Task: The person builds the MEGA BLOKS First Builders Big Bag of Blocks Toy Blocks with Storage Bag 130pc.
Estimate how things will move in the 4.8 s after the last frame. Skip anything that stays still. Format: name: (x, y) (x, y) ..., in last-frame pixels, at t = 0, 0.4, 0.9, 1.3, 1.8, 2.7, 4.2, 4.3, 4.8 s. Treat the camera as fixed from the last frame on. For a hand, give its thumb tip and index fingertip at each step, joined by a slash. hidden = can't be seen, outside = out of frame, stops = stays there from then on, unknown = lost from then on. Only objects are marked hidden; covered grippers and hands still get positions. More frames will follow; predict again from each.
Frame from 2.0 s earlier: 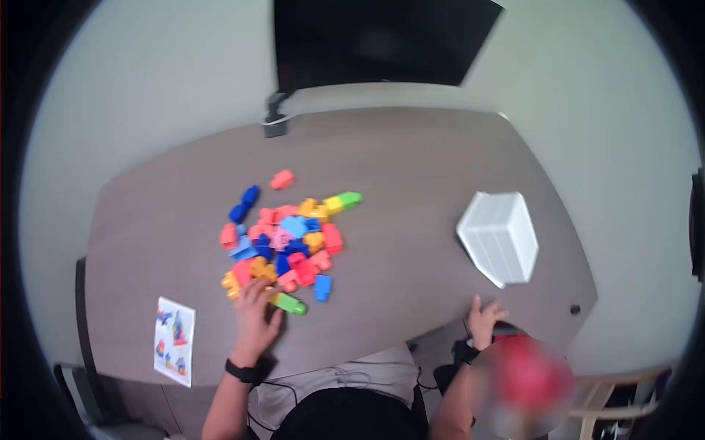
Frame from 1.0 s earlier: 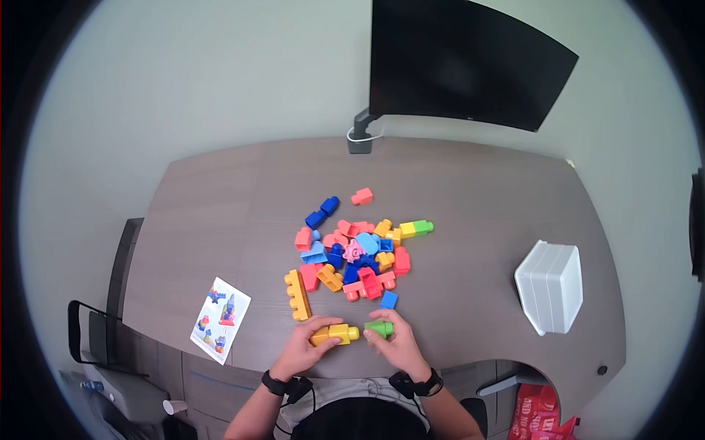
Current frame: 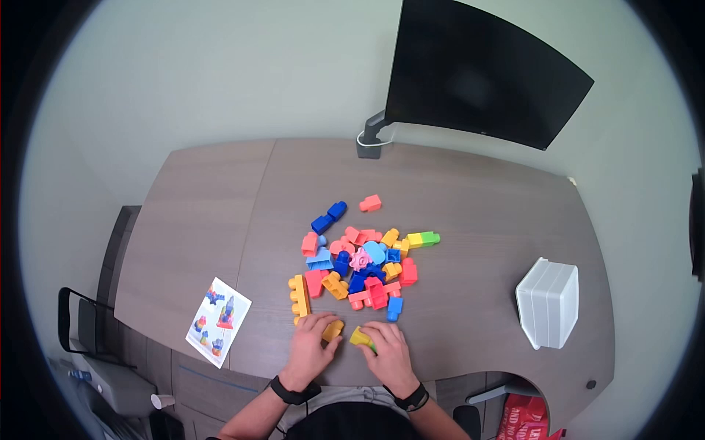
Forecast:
green single-stud block: (373, 346) (410, 319) stops
yellow single-stud block: (360, 338) (394, 306) stops
red two-stud block: (376, 293) (376, 293) (338, 325) (323, 348) (315, 345) (313, 347) (339, 351) stops
red two-stud block: (409, 272) (409, 272) (409, 272) (410, 269) (344, 351) (340, 351) (367, 348) (368, 349) (382, 354)
red two-stud block: (315, 283) (315, 283) (315, 283) (315, 283) (315, 283) (321, 288) (315, 350) (316, 350) (321, 352)
long orange four-stud block: (300, 299) (289, 290) (280, 289) stops
left hand: (338, 339)/(336, 319) (328, 337)/(323, 311) (344, 340)/(340, 312) (329, 359)/(328, 340) (320, 355)/(319, 337) (316, 295)/(319, 275) (323, 362)/(331, 341) (323, 361)/(332, 342) (331, 365)/(333, 337)
right hand: (359, 346)/(363, 331) (377, 310)/(391, 287) (343, 336)/(346, 314) (404, 271)/(421, 261) (351, 359)/(351, 344) (377, 352)/(379, 333) (367, 359)/(365, 344) (367, 359)/(366, 344) (382, 311)/(397, 284)

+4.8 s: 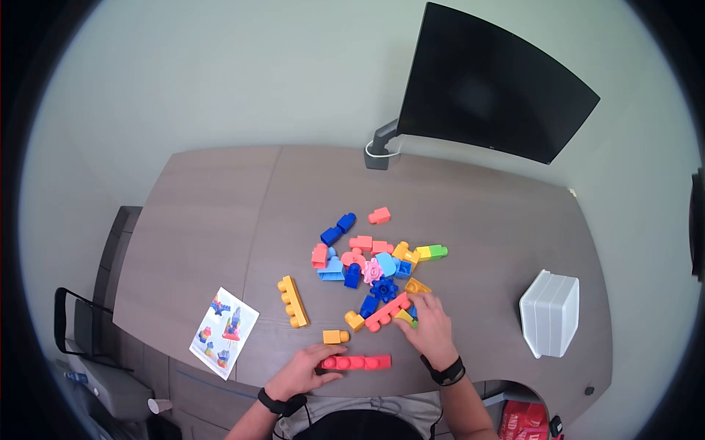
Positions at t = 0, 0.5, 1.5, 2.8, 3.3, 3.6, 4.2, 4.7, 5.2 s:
orange single-stud block: (335, 337) (335, 337) (335, 337) (335, 337) (335, 337) (335, 337) (338, 322) (335, 308) (335, 308)
red two-stud block: (378, 362) (378, 362) (378, 362) (378, 362) (378, 362) (378, 362) (412, 376) (411, 370) (411, 370)
red two-stud block: (328, 363) (328, 363) (328, 363) (328, 363) (328, 363) (328, 363) (352, 379) (340, 369) (340, 369)
long coral four-stud block: (388, 312) (386, 312) (353, 369) (375, 371) (375, 371) (375, 371) (392, 382) (377, 371) (377, 371)
long orange four-stud block: (293, 301) (293, 301) (293, 301) (293, 301) (299, 309) (303, 331) (364, 348) (353, 340) (353, 340)
coral single-stud block: (319, 256) (319, 256) (319, 256) (319, 256) (319, 256) (319, 256) (319, 256) (319, 256) (324, 277)
left hand: (343, 378)/(346, 350) (341, 379)/(343, 352) (335, 377)/(335, 358) (353, 360)/(348, 336) (303, 320)/(286, 292) (302, 350)/(301, 320) (354, 362)/(365, 341) (344, 298)/(331, 279) (326, 285)/(319, 262)
right hand: (393, 324)/(409, 298) (369, 329)/(406, 286) (372, 377)/(376, 362) (373, 374)/(381, 362) (393, 381)/(401, 367) (392, 377)/(398, 362) (406, 389)/(415, 374) (403, 386)/(418, 355) (429, 369)/(445, 345)

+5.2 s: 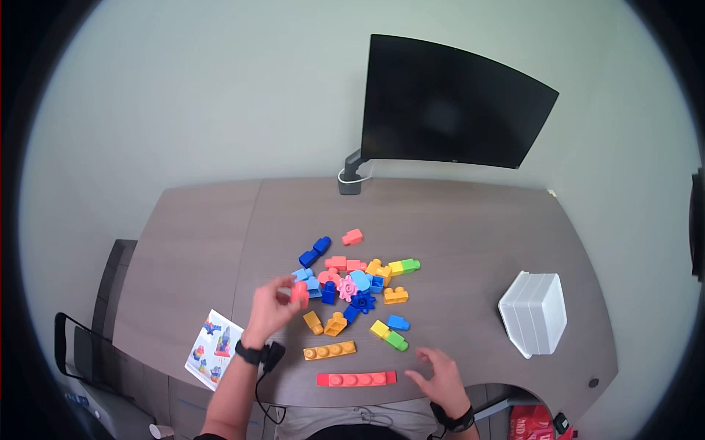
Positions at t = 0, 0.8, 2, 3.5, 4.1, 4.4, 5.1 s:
coral single-stud block: (300, 293) (307, 350) (309, 352) (309, 352) (309, 352) hidden hidden
coral two-stud block: (336, 263) (336, 263) (339, 262) (325, 344) (302, 333) (315, 346) (320, 352)
coral two-stud block: (356, 265) (352, 263) (376, 245) (329, 325) (344, 333) (340, 345) (340, 350)
left hand: (301, 300)/(295, 280) (309, 359)/(307, 342) (333, 269)/(335, 259) (325, 355)/(327, 340) (308, 342)/(301, 327) (318, 354)/(313, 336) (322, 362)/(316, 347)
right hand: (406, 374)/(418, 350) (352, 271)/(358, 261) (373, 254)/(382, 240) (338, 350)/(326, 314) (342, 343)/(342, 326) (335, 351)/(335, 336) (339, 359)/(336, 345)

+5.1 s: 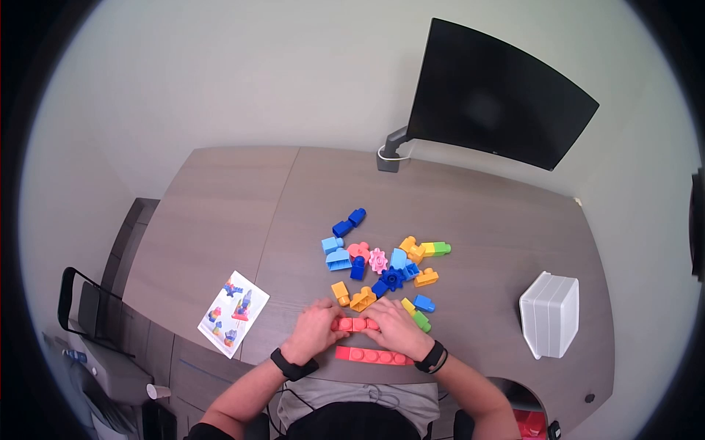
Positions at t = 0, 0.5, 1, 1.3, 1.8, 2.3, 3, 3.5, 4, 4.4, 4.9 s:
coral two-stud block: (345, 324) (340, 325) (339, 324) (340, 325) (333, 324) (345, 326) (345, 326) (349, 336) (357, 342) (354, 344) hidden
coral two-stud block: (366, 324) (367, 326) (367, 326) (367, 326) (361, 323) (373, 326) (373, 326) (374, 330) (377, 338) (370, 342) hidden
orange two-stud block: (362, 299) (362, 299) (362, 299) (362, 299) (362, 299) (362, 299) (359, 296) (347, 323) (361, 326) (357, 326) (365, 345)
orange two-stud block: (426, 277) (426, 277) (426, 277) (426, 277) (426, 277) (426, 277) (435, 279) (391, 348) (393, 347) (382, 349) (380, 346)
left hand: (345, 335)/(341, 319) (336, 337)/(335, 319) (336, 334)/(340, 320) (338, 335)/(342, 320) (326, 339)/(325, 318) (344, 305)/(338, 289) (362, 303)/(357, 285) (350, 336)/(343, 312) (358, 340)/(363, 316) (356, 342)/(354, 316) (365, 360)/(363, 339)
right hand: (363, 333)/(363, 319) (375, 335)/(375, 321) (373, 332)/(370, 318) (373, 334)/(370, 317) (390, 367)/(394, 351) (417, 324)/(425, 306) (425, 291)/(438, 268) (387, 362)/(395, 334) (389, 363)/(398, 333) (380, 367)/(382, 333) (378, 364)/(380, 332)

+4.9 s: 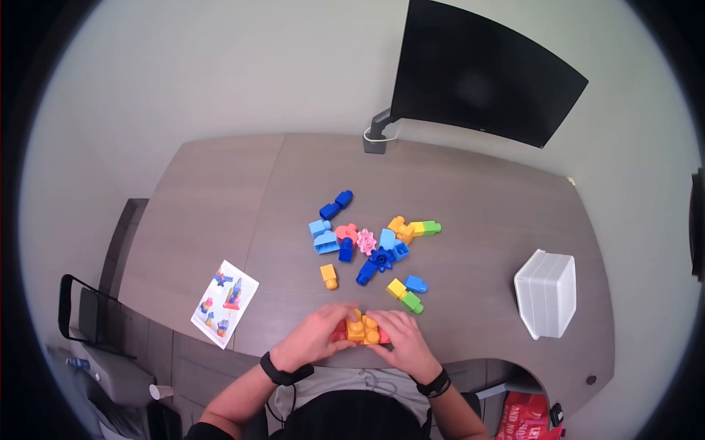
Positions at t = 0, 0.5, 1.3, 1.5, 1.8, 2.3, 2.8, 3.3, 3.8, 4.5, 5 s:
orange single-stud block: (328, 276) (328, 276) (328, 276) (328, 276) (328, 276) (328, 276) (328, 276) (328, 276) (329, 274) (311, 286) (332, 304)
orange two-stud block: (397, 224) (397, 224) (397, 224) (397, 224) (390, 249) (373, 310) (378, 322) (371, 320) stops
orange single-stud block: (405, 233) (405, 233) (405, 233) (405, 233) (405, 233) (405, 233) (405, 233) (405, 233) (405, 233) (396, 223) (393, 239)
left hand: (355, 343)/(352, 321) (352, 346)/(359, 315) (361, 271)/(357, 249) (395, 244)/(399, 228) (399, 235)/(407, 223) (364, 317)/(367, 304) (367, 326)/(371, 319) (368, 330)/(377, 314) (335, 285)/(319, 262) (311, 294)/(304, 273) (326, 316)/(329, 295)
right hand: (370, 347)/(369, 313) (369, 346)/(365, 313) (368, 342)/(369, 310) (368, 341)/(371, 310) (375, 346)/(379, 314) (373, 347)/(401, 295) (376, 349)/(390, 302) (410, 316)/(422, 296) (418, 304)/(429, 288) (388, 226)/(403, 227) (396, 247)/(401, 227)

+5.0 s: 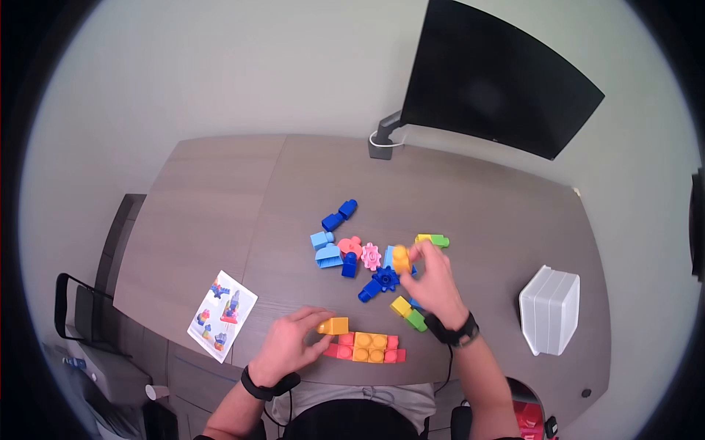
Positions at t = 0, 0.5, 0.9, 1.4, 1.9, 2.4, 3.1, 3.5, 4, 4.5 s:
yellow single-stud block: (401, 307) (401, 307) (401, 307) (400, 307) (412, 317) (399, 343) stops
orange single-stud block: (335, 326) (341, 338) stops
orange single-stud block: (401, 260) (396, 342) (390, 343) (393, 344) (393, 344) hidden hidden hidden hidden hidden
yellow single-stud block: (423, 239) (423, 239) (423, 239) (423, 239) (423, 239) (423, 239) (423, 239) (423, 242) (384, 294) (334, 327)
green single-stud block: (439, 241) (439, 241) (439, 241) (439, 241) (439, 241) (439, 241) (439, 241) (434, 242) (410, 298) (443, 305)
left hand: (329, 340)/(333, 318) (346, 350)/(349, 330) (346, 352)/(351, 333) (347, 353)/(350, 334) (345, 355)/(349, 335) (348, 357)/(349, 336) (350, 355)/(349, 338) (353, 360)/(347, 336) (362, 346)/(348, 294) (339, 341)/(338, 321)
right hand: (404, 268)/(410, 248) (398, 352)/(393, 330) (391, 353)/(388, 332) (399, 316)/(406, 299) (408, 330)/(410, 310) (400, 355)/(405, 341) (413, 354)/(405, 328) (432, 250)/(435, 235) (399, 310)/(405, 287) (436, 314)/(442, 297)

